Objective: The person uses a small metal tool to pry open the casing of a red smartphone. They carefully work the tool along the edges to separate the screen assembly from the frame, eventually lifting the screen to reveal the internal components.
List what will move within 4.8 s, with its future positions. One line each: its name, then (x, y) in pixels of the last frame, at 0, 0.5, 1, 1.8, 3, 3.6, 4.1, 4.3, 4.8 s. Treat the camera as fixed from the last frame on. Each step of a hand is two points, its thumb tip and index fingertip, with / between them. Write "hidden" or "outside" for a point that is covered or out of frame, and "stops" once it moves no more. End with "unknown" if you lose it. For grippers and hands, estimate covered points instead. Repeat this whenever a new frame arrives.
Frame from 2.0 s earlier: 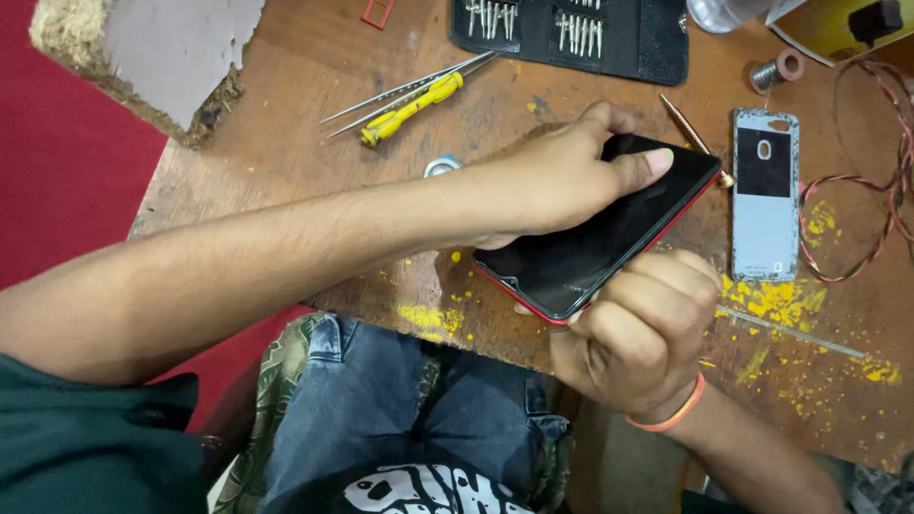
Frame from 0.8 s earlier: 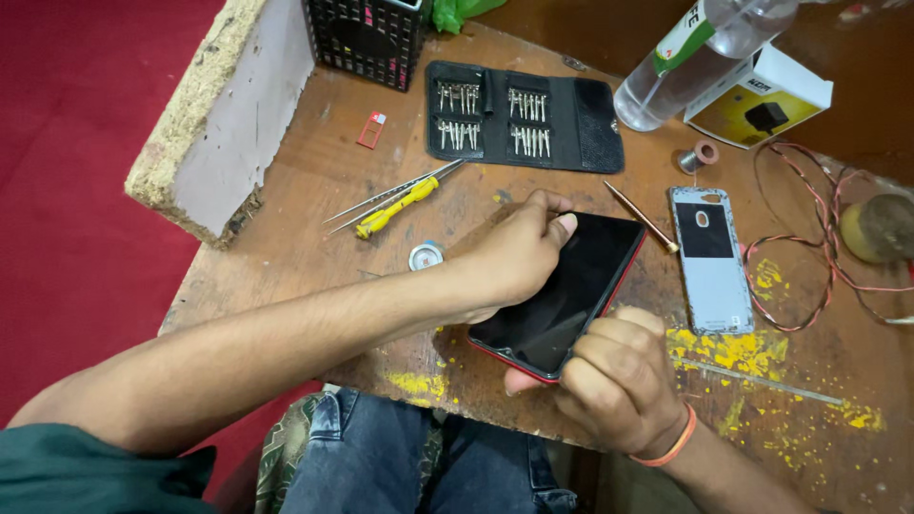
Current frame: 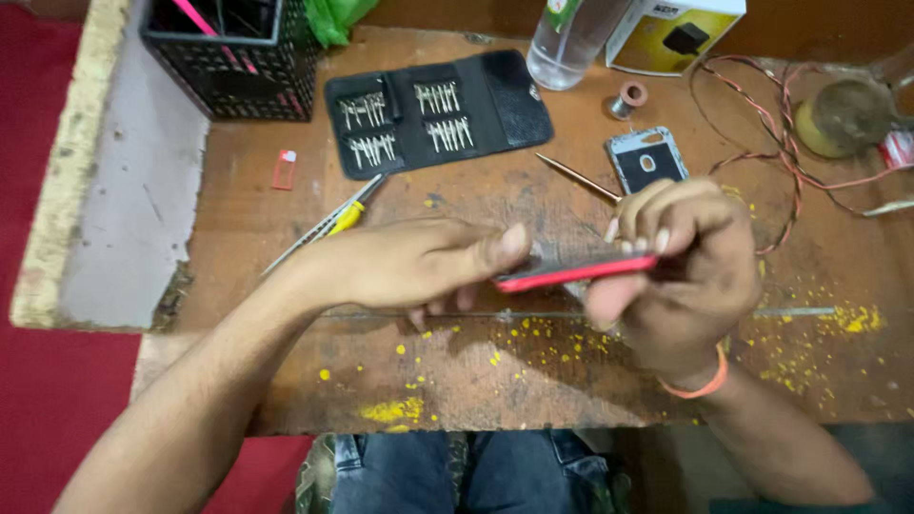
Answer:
red smartphone: (574, 266) (581, 234) (541, 212) (573, 255) (577, 310) stops
left hand: (509, 241)/(492, 295) (535, 293)/(548, 229) (542, 265)/(523, 206) (528, 285)/(540, 251) (546, 312)/(556, 278) (542, 307)/(558, 280) (542, 300)/(557, 277) (541, 301)/(556, 277) (549, 325)/(556, 281)
right hand: (596, 283)/(665, 251) (619, 233)/(646, 230) (579, 215)/(602, 203) (603, 240)/(645, 223) (585, 309)/(662, 284) (606, 358)/(664, 284) (601, 362)/(661, 283) (603, 362)/(656, 282) (606, 362)/(652, 288)

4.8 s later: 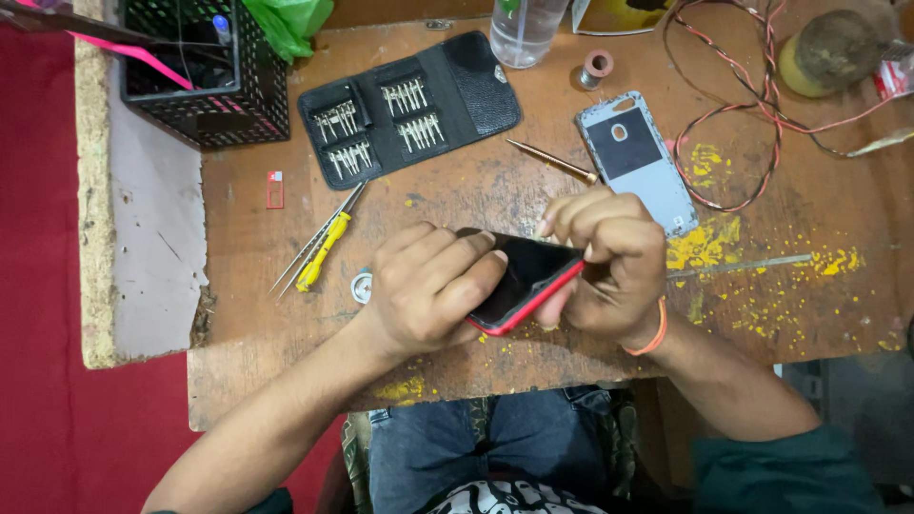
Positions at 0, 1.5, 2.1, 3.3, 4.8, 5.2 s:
red smartphone: (521, 278) (536, 286) (522, 277) (513, 271) (511, 258) (495, 247)
small round metal pry tool: (363, 287) (494, 275) (550, 295) (513, 323) (480, 338) (473, 336)
left hand: (500, 292)/(497, 255) (473, 287)/(471, 261) (542, 302)/(527, 285) (518, 325)/(481, 318) (475, 337)/(459, 325) (471, 331)/(450, 320)
right hand: (543, 324)/(591, 250) (559, 328)/(602, 283) (570, 329)/(586, 302) (513, 350)/(558, 300) (516, 337)/(522, 310) (485, 334)/(495, 301)

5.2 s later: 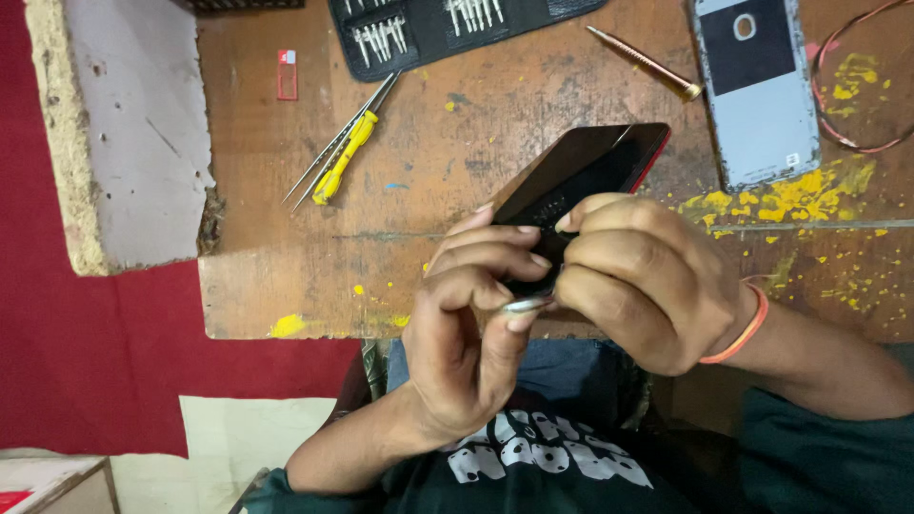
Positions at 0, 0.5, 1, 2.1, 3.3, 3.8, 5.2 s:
red smartphone: (578, 193) (536, 172) (502, 174) (489, 171) (475, 152) (479, 167) (473, 158)
small round metal pry tool: (527, 304) (445, 272) (425, 277) (412, 272) (419, 272) (406, 267) hidden
left hand: (530, 307)/(503, 288) (450, 277)/(427, 272) (436, 279)/(405, 273) (417, 290)/(403, 255) (406, 285)/(395, 262) (413, 276)/(396, 263) (402, 266)/(377, 266)
right hand: (542, 302)/(565, 267) (458, 277)/(470, 246) (450, 282)/(467, 253) (439, 274)/(451, 235) (456, 242)/(459, 220) (439, 270)/(458, 244) (419, 273)/(446, 234)

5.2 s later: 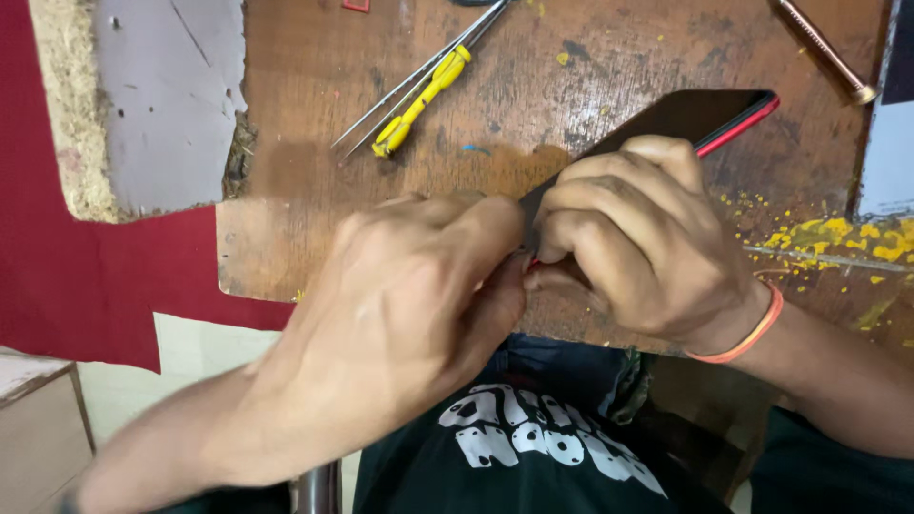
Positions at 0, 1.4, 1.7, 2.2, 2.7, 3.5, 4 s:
red smartphone: (650, 150) (618, 160) (610, 156) (603, 138) (617, 152) (602, 160) (591, 165)
small round metal pry tool: hidden (493, 294) (492, 289) (490, 281) (488, 273) (502, 292) (489, 277)
left hand: (514, 270)/(488, 269) (488, 297)/(473, 275) (490, 296)/(472, 279) (496, 285)/(492, 241) (487, 283)/(480, 256) (482, 293)/(491, 263) (474, 280)/(482, 251)
right hand: (520, 276)/(568, 235) (530, 292)/(573, 257) (539, 284)/(575, 257) (531, 257)/(568, 232) (512, 294)/(565, 244) (537, 228)/(542, 234) (507, 243)/(530, 218)

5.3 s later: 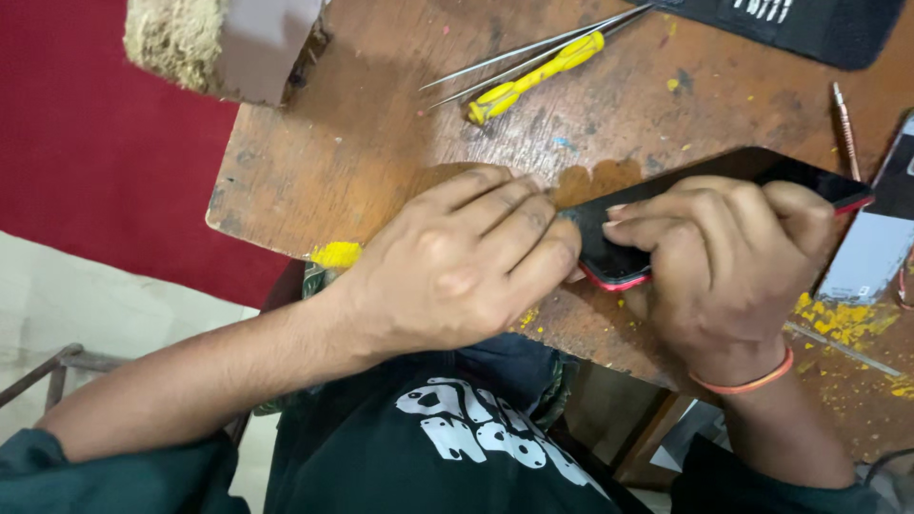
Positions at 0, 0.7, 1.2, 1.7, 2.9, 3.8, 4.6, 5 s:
red smartphone: (707, 200) (686, 204) (696, 198) (689, 197) (874, 279) outside outside outside
left hand: (553, 263)/(560, 227) (550, 262)/(542, 216) (535, 259)/(537, 221) (530, 253)/(535, 211) (821, 274)/(845, 210) outside outside outside
right hand: (636, 226)/(631, 229) (631, 228)/(631, 238) (623, 216)/(645, 240) (622, 216)/(645, 236) (823, 262)/(858, 308) (868, 271)/outside (852, 292)/outside (844, 275)/outside

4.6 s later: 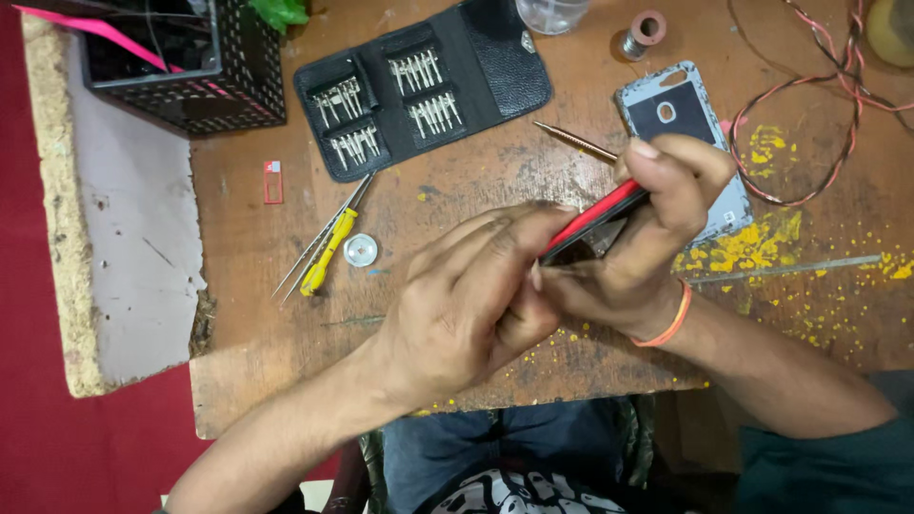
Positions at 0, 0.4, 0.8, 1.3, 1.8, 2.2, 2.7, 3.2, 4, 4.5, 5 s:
red smartphone: (593, 226) (592, 223) (612, 203) (577, 225) (570, 222) (572, 235) (580, 223) (578, 222) (599, 248) (597, 255) (597, 257)
left hand: (526, 274)/(550, 216) (536, 266)/(552, 205) (552, 272)/(563, 199) (537, 240)/(547, 184) (531, 250)/(539, 179) (528, 266)/(543, 201) (531, 263)/(548, 187) (523, 276)/(564, 171) (527, 284)/(552, 248) (557, 289)/(574, 242) (554, 280)/(570, 238)
right hand: (522, 273)/(651, 150) (515, 263)/(641, 139) (513, 262)/(643, 120) (534, 308)/(608, 112) (512, 297)/(606, 116) (505, 270)/(595, 171) (511, 280)/(602, 157) (513, 299)/(606, 152) (503, 276)/(599, 203) (515, 307)/(613, 198) (523, 292)/(621, 194)

